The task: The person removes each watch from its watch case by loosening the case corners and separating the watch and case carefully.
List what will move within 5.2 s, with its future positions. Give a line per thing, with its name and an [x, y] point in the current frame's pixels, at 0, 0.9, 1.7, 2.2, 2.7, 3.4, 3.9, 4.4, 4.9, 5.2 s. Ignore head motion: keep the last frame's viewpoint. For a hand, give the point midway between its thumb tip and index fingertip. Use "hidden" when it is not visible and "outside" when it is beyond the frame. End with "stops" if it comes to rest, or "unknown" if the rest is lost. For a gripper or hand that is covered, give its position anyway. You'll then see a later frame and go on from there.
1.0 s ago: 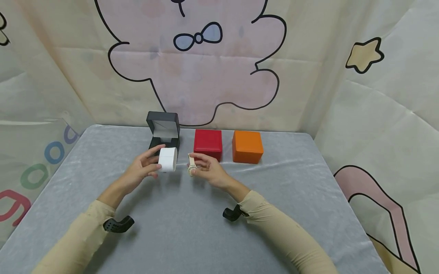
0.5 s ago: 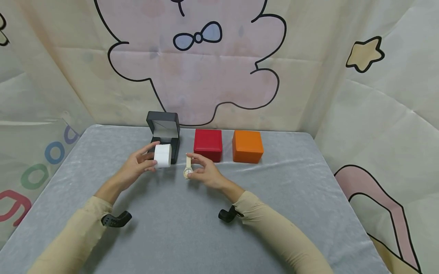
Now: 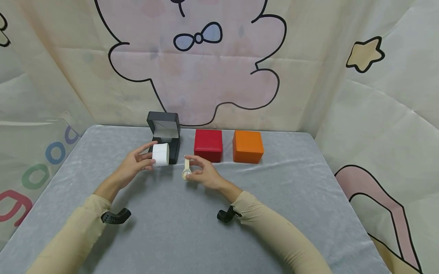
white watch cushion: [160, 155] [160, 150] [161, 145] [159, 144] [160, 144] [162, 146] stops
left hand: [158, 151] [157, 146] [159, 142] [157, 140] [159, 139] [161, 142] [161, 143] stops

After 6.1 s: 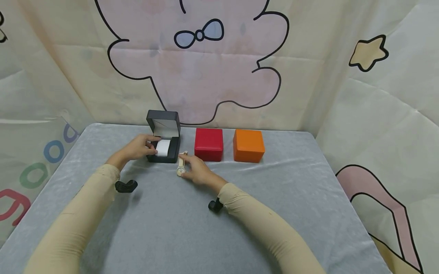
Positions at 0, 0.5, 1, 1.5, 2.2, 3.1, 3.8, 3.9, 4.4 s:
left hand: [161, 145] [161, 145] [157, 142] [158, 140] [169, 140] [185, 139] [191, 137] [192, 137] [197, 135]
right hand: [182, 165] [183, 165] [184, 163] [189, 164] [201, 168] [222, 151] [227, 150] [226, 151] [221, 151]

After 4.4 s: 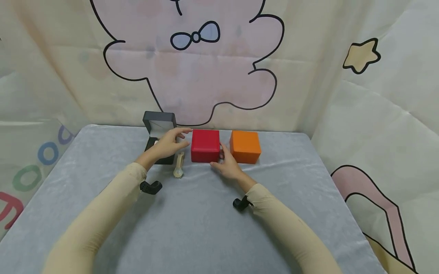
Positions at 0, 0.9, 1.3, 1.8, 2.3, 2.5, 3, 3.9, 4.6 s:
left hand: [193, 137] [201, 140] [201, 140] [202, 141] [201, 141] [201, 141] [201, 140] [201, 138] [201, 135]

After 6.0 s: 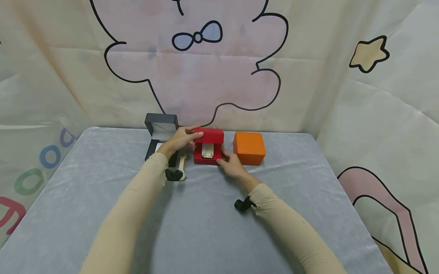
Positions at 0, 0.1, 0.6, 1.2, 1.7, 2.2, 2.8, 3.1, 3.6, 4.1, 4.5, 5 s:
left hand: [204, 129] [204, 128] [204, 125] [203, 122] [198, 119] [197, 120] [195, 127] [193, 133] [203, 143] [209, 148] stops

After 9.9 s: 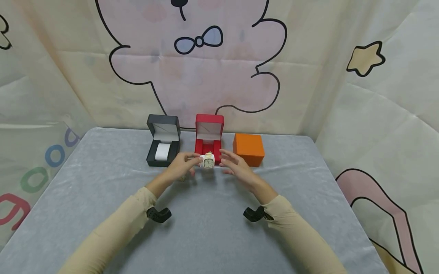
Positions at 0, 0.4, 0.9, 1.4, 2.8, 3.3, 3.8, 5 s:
white watch cushion: [203, 161] [204, 163] [205, 166] [208, 165] [208, 166] [209, 166] [209, 166] [206, 172]
cream watch with square dial: [209, 161] [210, 162] [212, 166] [214, 166] [216, 167] stops
left hand: [205, 158] [206, 160] [209, 164] [211, 163] [211, 165] [211, 167] [212, 166] [208, 170]
right hand: [223, 155] [215, 162] [210, 167] [211, 166] [209, 166] [212, 167] [211, 166] [213, 170]

